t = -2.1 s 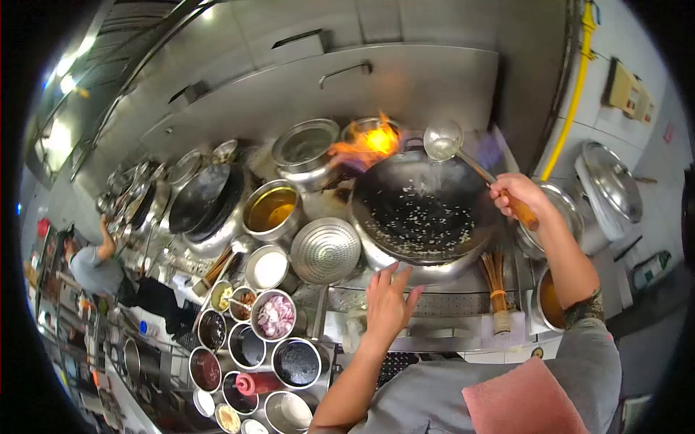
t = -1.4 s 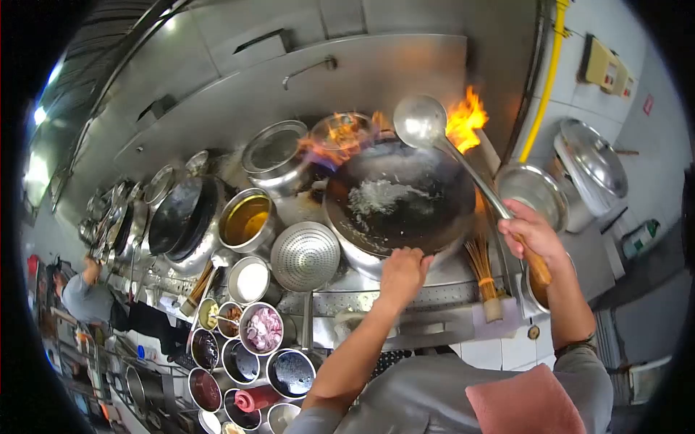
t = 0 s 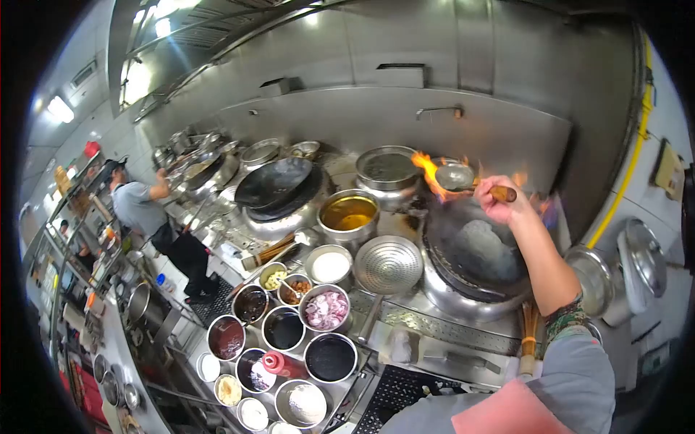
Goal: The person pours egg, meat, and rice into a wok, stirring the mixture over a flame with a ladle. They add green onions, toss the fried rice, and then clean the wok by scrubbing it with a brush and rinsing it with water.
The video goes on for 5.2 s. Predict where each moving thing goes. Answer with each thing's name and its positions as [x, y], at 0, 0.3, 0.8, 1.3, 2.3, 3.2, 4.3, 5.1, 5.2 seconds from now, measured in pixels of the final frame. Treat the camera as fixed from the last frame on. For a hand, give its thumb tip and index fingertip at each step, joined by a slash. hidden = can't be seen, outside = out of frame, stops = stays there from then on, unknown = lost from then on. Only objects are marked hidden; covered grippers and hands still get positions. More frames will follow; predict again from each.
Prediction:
steel ladle with wooden handle: [471, 187] [503, 250] [491, 267] [462, 254] [465, 251] [476, 239] [443, 245] [454, 230] [454, 228]
bamboo wok brush: [529, 339] [529, 339] [530, 335] [561, 317] [504, 245] [504, 253] [533, 243] [530, 242] [541, 220]
left hand: [373, 427]/[370, 420] [437, 376]/[440, 363] [466, 273]/[478, 290] [438, 261]/[422, 261] [445, 253]/[428, 249] [458, 244]/[442, 232] [395, 280]/[389, 274] [411, 271]/[402, 267] [409, 265]/[402, 260]
right hand: [486, 182]/[489, 183] [513, 247]/[515, 248] [524, 364]/[539, 344] [573, 350]/[568, 327] [517, 259]/[516, 258] [525, 265]/[524, 263] [553, 243]/[548, 238] [557, 240]/[550, 239] [560, 238]/[556, 229]

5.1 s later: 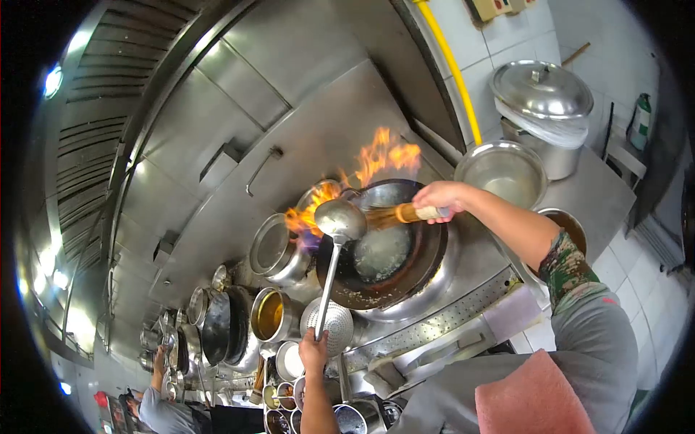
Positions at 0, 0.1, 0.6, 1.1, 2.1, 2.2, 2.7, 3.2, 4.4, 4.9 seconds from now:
steel ladle with wooden handle: [330, 273] [327, 272] [319, 270] [310, 269] [310, 282] [320, 277] [460, 218] [497, 209] [491, 174] [491, 174]
bamboo wok brush: [403, 214] [392, 188] [362, 216] [380, 250] [376, 204] [360, 198] [506, 142] [377, 235] [390, 203] [351, 246]
left hand: [326, 334]/[317, 337] [320, 332]/[312, 333] [317, 325]/[310, 325] [321, 326]/[313, 330] [325, 341]/[332, 351] [336, 334]/[341, 345] [481, 252]/[478, 258] [511, 259]/[506, 259] [350, 404]/[343, 394] [350, 394]/[344, 384]
right hand: [413, 201]/[410, 202] [412, 200]/[406, 190] [407, 245]/[395, 217] [407, 254]/[395, 235] [404, 218]/[402, 202] [397, 226]/[394, 199] [535, 187]/[533, 164] [406, 230]/[398, 216] [407, 216]/[399, 203] [373, 254]/[367, 239]

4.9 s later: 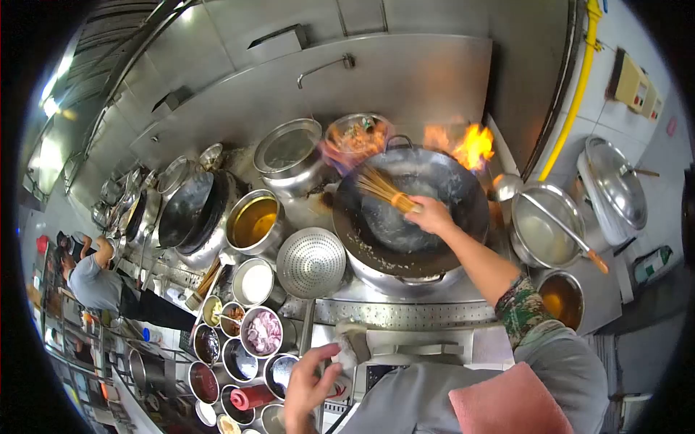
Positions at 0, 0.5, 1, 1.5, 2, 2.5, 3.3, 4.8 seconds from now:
bamboo wok brush: [393, 196] [445, 249] [447, 254] [443, 233] [413, 243] [417, 222] [464, 240] [482, 238]
gray folded cloth: [351, 345] [351, 345] [351, 345] [351, 345] [351, 345] [348, 335] [347, 336] [418, 289]
left hand: [338, 367]/[332, 352] [355, 368]/[350, 356] [361, 373]/[357, 362] [359, 374]/[350, 363] [348, 342]/[329, 334] [357, 340]/[339, 331] [359, 341]/[337, 333] [416, 272]/[425, 273]
right hand: [412, 218]/[413, 199] [475, 262]/[468, 241] [484, 255]/[473, 238] [466, 252]/[458, 235] [440, 258]/[433, 243] [440, 240]/[432, 227] [496, 249]/[486, 236] [514, 242]/[502, 230]

